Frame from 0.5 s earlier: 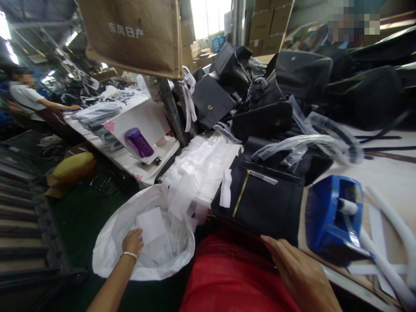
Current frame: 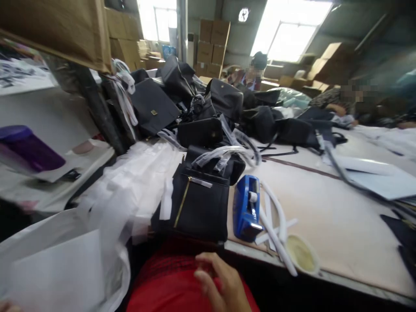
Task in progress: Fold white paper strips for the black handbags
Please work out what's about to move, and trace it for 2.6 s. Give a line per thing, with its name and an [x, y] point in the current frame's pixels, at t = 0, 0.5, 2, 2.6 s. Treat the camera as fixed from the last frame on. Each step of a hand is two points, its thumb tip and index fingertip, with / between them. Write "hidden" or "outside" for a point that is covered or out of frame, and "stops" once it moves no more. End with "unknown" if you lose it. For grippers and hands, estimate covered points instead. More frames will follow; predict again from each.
white wrapping paper sheet: [104, 282] [188, 285] [221, 212] [228, 222]
right hand: [197, 274]/[193, 260] [217, 275]/[211, 266] [235, 212]/[233, 212] [236, 211]/[236, 209]

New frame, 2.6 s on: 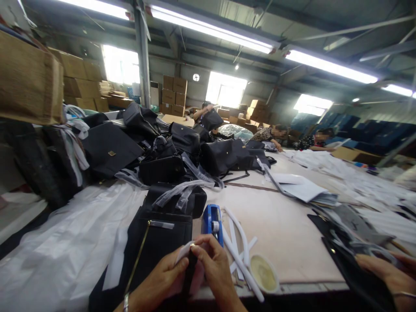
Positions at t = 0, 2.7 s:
left hand: [190, 256]/[198, 241] [202, 246]/[204, 243]
right hand: [195, 247]/[196, 246] [202, 263]/[196, 255]

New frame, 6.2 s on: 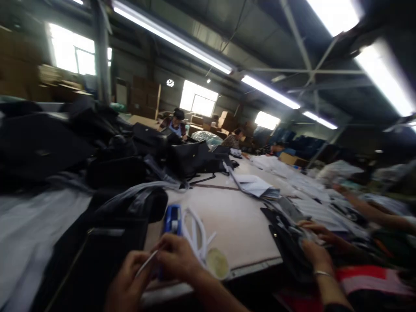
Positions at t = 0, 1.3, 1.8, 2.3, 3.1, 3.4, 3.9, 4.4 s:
white wrapping paper sheet: [148, 262] [140, 271] [137, 269] [134, 267] [133, 270] [130, 272] [129, 282] [135, 268]
left hand: [158, 261]/[153, 266] [146, 262]/[142, 262] [142, 260]/[136, 262] [139, 258]/[134, 263] [140, 260]/[132, 263] [139, 262]/[131, 266] [138, 261]/[132, 265] [138, 266]/[133, 269]
right hand: [159, 257]/[159, 253] [149, 261]/[143, 254] [176, 242]/[177, 253] [170, 246]/[172, 253] [169, 266]/[172, 271] [171, 270]/[169, 271] [144, 296]/[146, 302] [146, 268]/[138, 272]

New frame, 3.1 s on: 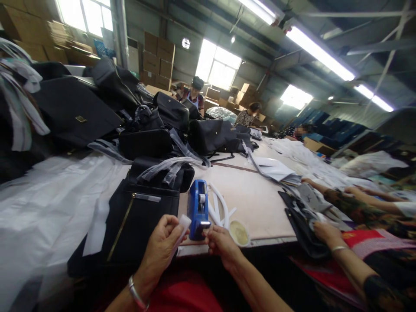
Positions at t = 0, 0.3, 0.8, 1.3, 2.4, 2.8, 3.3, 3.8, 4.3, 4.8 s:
white wrapping paper sheet: [182, 231] [181, 232] [179, 239] [182, 230] [171, 243] [162, 245] [178, 232] [172, 245] [164, 243] [165, 241]
left hand: [188, 224]/[178, 225] [189, 226]/[179, 227] [185, 225]/[177, 226] [184, 228]/[179, 229] [179, 224]/[177, 226] [171, 224]/[172, 227] [183, 233]/[178, 237] [169, 235]/[177, 233] [164, 241]/[174, 235] [167, 242]/[173, 234]
right hand: [204, 231]/[207, 235] [205, 234]/[204, 234] [189, 250]/[191, 255] [192, 231]/[185, 233] [185, 223]/[182, 219] [186, 222]/[178, 216] [181, 227]/[180, 224] [174, 217]/[178, 219] [170, 251]/[170, 246] [173, 245]/[171, 244]

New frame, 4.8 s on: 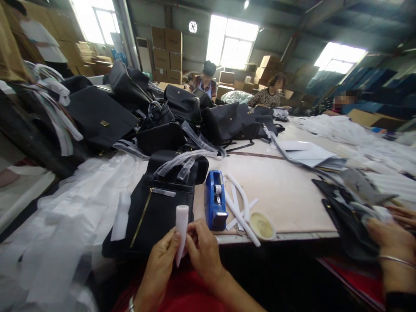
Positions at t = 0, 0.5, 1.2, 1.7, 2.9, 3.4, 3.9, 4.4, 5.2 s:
left hand: [182, 233]/[189, 225] [188, 228]/[191, 232] [194, 240]/[194, 235] [190, 236]/[190, 234] [187, 233]/[188, 240] [188, 232]/[188, 238] [188, 230]/[189, 238] [185, 229]/[189, 237] [191, 238]/[193, 232]
right hand: [189, 236]/[187, 235] [192, 242]/[189, 233] [197, 231]/[197, 233] [221, 206]/[222, 211] [221, 225]/[225, 232] [221, 224]/[223, 229] [207, 238]/[206, 245] [191, 234]/[184, 234] [194, 235]/[198, 201]

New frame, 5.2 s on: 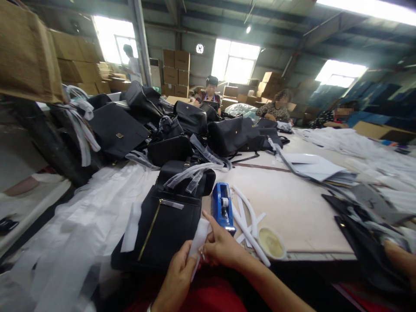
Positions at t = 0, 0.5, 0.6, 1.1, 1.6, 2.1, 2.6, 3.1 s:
white wrapping paper sheet: [198, 244] [201, 243] [201, 243] [201, 242] [196, 245] [191, 244] [187, 242] [200, 243]
left hand: [201, 254]/[202, 246] [204, 253]/[207, 250] [204, 254]/[208, 249] [200, 247]/[206, 253] [195, 241]/[199, 248] [190, 239]/[195, 251] [188, 235]/[195, 247] [191, 247]/[193, 240]
right hand: [204, 250]/[206, 214] [204, 253]/[201, 247] [204, 252]/[203, 247] [204, 253]/[202, 248] [197, 254]/[195, 239] [197, 252]/[195, 248] [194, 244]/[192, 241] [196, 244]/[194, 241]

